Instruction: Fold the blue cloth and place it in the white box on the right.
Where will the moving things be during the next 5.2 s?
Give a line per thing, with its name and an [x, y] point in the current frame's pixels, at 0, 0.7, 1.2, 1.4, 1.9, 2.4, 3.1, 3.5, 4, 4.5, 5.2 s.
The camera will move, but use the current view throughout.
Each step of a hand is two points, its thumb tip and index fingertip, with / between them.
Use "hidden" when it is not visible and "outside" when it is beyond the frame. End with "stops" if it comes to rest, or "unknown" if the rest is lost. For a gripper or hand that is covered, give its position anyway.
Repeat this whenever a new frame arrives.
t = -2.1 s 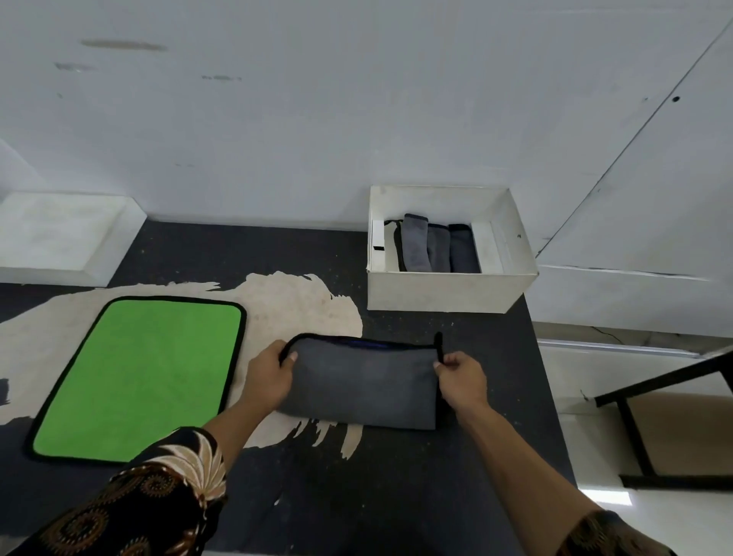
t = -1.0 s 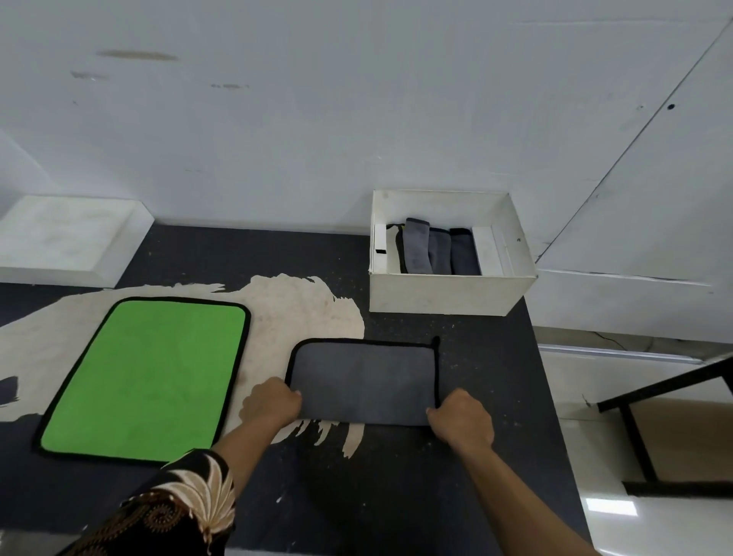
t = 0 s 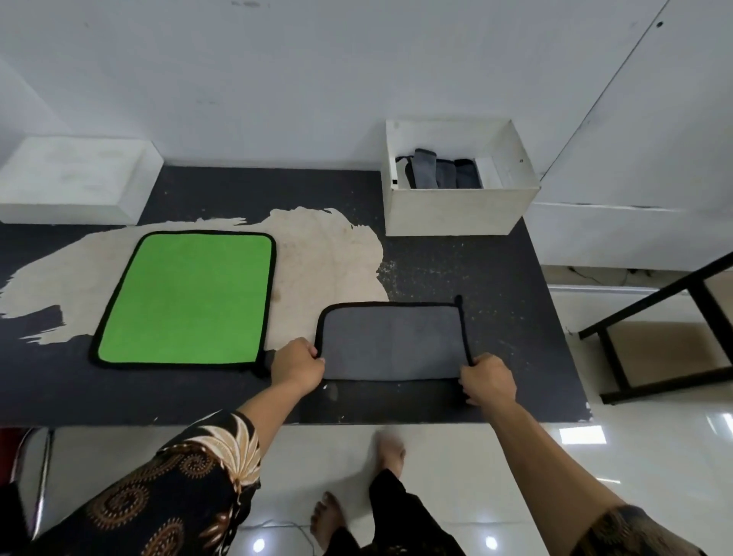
blue and gray cloth with black trim: [392, 343] [393, 345] [394, 344] [396, 344] [405, 358] [412, 354] [368, 333] [364, 338] [363, 339] [353, 339] [360, 348]
left hand: [320, 359]/[315, 355] [319, 342]/[307, 346] [322, 342]/[312, 340] [323, 346]/[313, 324] [454, 302]/[436, 321] [425, 312]/[415, 310] [340, 327]/[344, 318] [336, 327]/[338, 315] [333, 347]/[324, 350] [317, 347]/[316, 347] [327, 350]/[318, 337]
right hand: [467, 371]/[468, 372] [448, 341]/[465, 358] [460, 351]/[477, 344] [467, 351]/[474, 355] [451, 344]/[450, 329] [430, 348]/[436, 338] [357, 360]/[354, 354] [350, 373]/[336, 365] [353, 371]/[347, 361] [355, 357]/[351, 351] [380, 357]/[389, 356]

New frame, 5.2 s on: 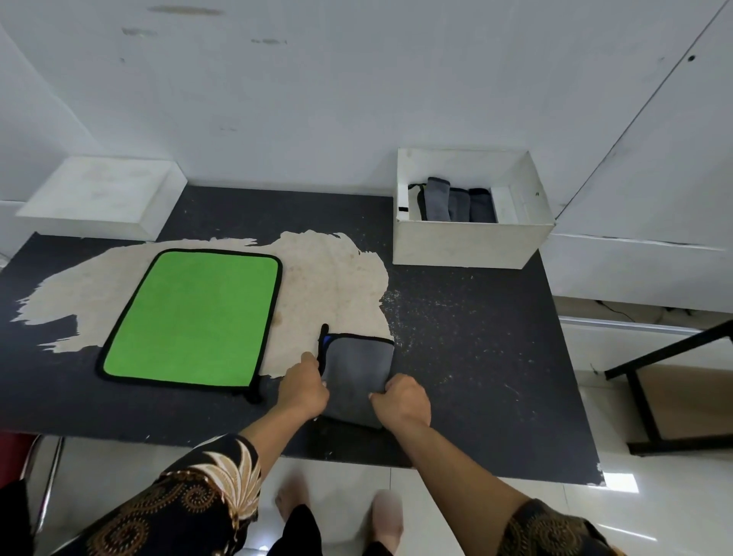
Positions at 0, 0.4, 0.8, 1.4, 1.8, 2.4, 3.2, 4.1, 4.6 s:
blue and gray cloth with black trim: [355, 379] [388, 371] [390, 374] [388, 378] [391, 378] [416, 400] [420, 400] [422, 397] [417, 385]
left hand: [321, 379]/[314, 364] [356, 373]/[350, 355] [371, 400]/[380, 353] [371, 400]/[363, 355] [380, 399]/[366, 356] [454, 370]/[426, 330] [440, 351]/[418, 329] [426, 340]/[414, 348] [401, 354]/[399, 354]
right hand: [373, 392]/[384, 390] [416, 380]/[426, 367] [399, 413]/[399, 368] [405, 384]/[426, 340] [410, 402]/[432, 394] [440, 410]/[451, 401] [441, 410]/[451, 408] [433, 407]/[457, 403] [442, 413]/[444, 403]

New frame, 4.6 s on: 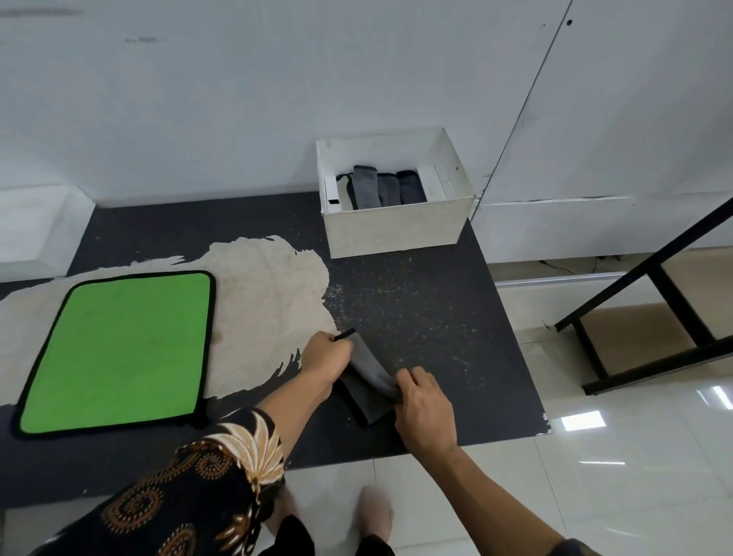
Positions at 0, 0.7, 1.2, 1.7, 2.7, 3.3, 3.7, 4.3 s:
blue and gray cloth with black trim: [369, 376] [357, 378] [352, 377] [349, 382] [338, 377] [340, 280] [389, 213] [419, 171]
left hand: [349, 348]/[347, 349] [319, 365]/[328, 369] [322, 352]/[314, 353] [330, 378]/[330, 362] [327, 365]/[321, 335] [313, 281]/[316, 237] [366, 222]/[364, 183] [416, 170]/[402, 137]
right hand: [396, 398]/[397, 389] [380, 412]/[373, 399] [363, 405]/[361, 398] [356, 415]/[356, 397] [331, 379]/[332, 370] [335, 263]/[337, 252] [394, 193]/[394, 179] [425, 143]/[416, 115]

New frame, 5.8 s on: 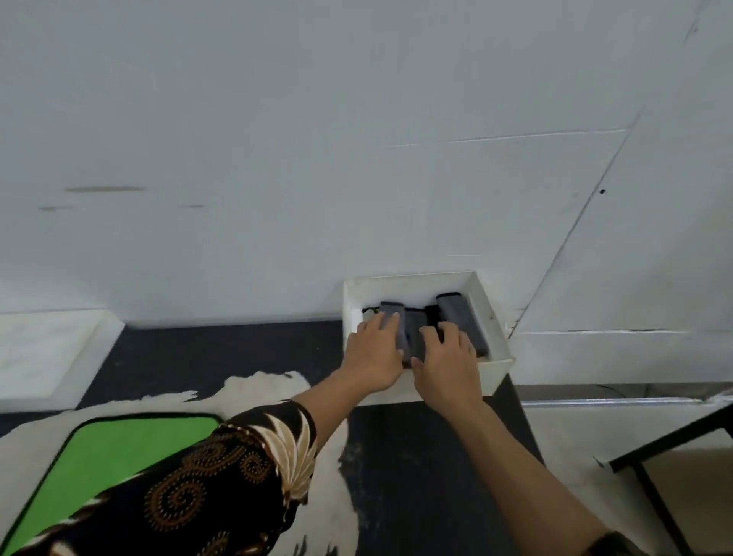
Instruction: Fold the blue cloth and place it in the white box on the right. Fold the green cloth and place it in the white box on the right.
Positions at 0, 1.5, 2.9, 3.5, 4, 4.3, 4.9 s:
green and gray cloth with black trim: [103, 472] [136, 486] [151, 417] [274, 364] [346, 492] [346, 508] [352, 371]
left hand: [402, 348]/[394, 308] outside outside [63, 368]/[112, 376] [250, 538]/[243, 555] outside [201, 420]/[198, 417]
right hand: [416, 369]/[427, 339] outside [185, 456]/[199, 441] [308, 416]/[306, 377] [401, 545]/[403, 552] outside/[416, 550] [456, 450]/[453, 360]

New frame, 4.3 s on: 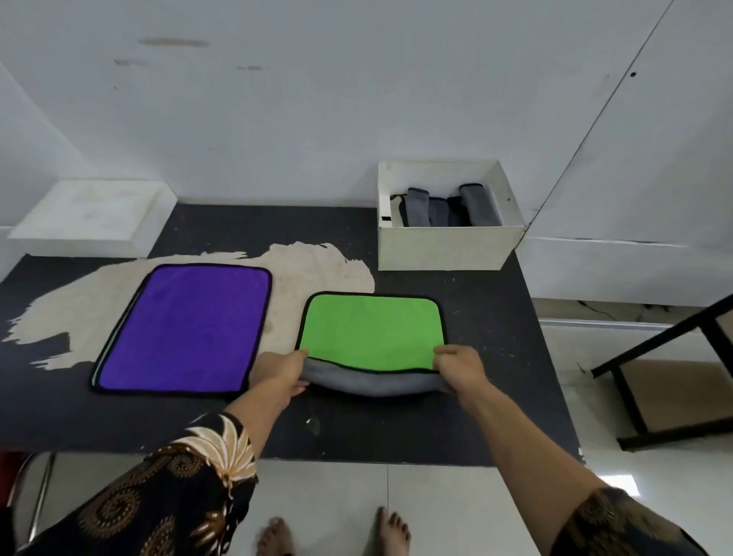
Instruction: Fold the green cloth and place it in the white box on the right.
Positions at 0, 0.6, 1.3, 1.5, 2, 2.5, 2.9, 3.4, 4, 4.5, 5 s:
green and gray cloth with black trim: [371, 344] [392, 219] [388, 343] [389, 345] [389, 346] [388, 348] [385, 358] [385, 351] [384, 340] [382, 331] [383, 333]
left hand: [307, 352]/[297, 367] [286, 204]/[286, 196] [317, 398]/[315, 370] [315, 406]/[319, 384] [319, 427]/[323, 389] [307, 414]/[313, 406] [304, 432]/[306, 431] [308, 339]/[310, 341] [314, 317]/[312, 325] [315, 309]/[308, 311] [320, 345]/[308, 352]
right hand: [437, 367]/[429, 356] [478, 235]/[482, 181] [468, 394]/[459, 370] [477, 395]/[465, 373] [463, 395]/[473, 388] [476, 422]/[458, 401] [474, 427]/[467, 421] [460, 346]/[466, 342] [446, 314]/[448, 311] [445, 294]/[451, 291] [445, 337]/[458, 343]

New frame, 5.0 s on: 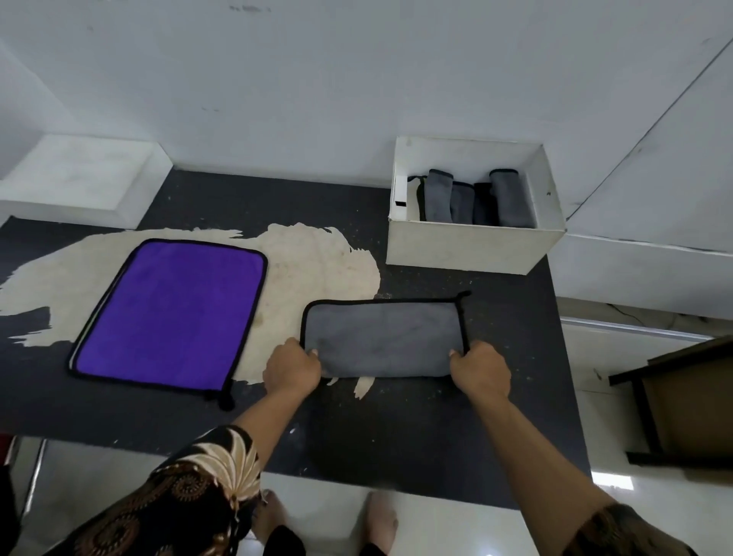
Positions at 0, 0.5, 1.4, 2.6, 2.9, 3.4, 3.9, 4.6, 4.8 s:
green and gray cloth with black trim: [384, 339] [395, 379] [377, 373] [352, 368] [353, 369] [343, 372] [336, 370] [342, 374] [344, 373]
left hand: [313, 347]/[300, 352] [318, 390]/[309, 374] [448, 345]/[439, 361] [314, 353]/[323, 354] [321, 374]/[314, 329] [309, 378]/[308, 330] [323, 396]/[325, 347] [322, 403]/[332, 348] [322, 402]/[339, 352]
right hand: [454, 352]/[468, 359] [476, 405]/[487, 423] [456, 390]/[459, 373] [323, 415]/[314, 390] [323, 418]/[311, 391] [342, 412]/[355, 384] [335, 388]/[353, 351] [344, 390]/[375, 336] [345, 394]/[366, 338]

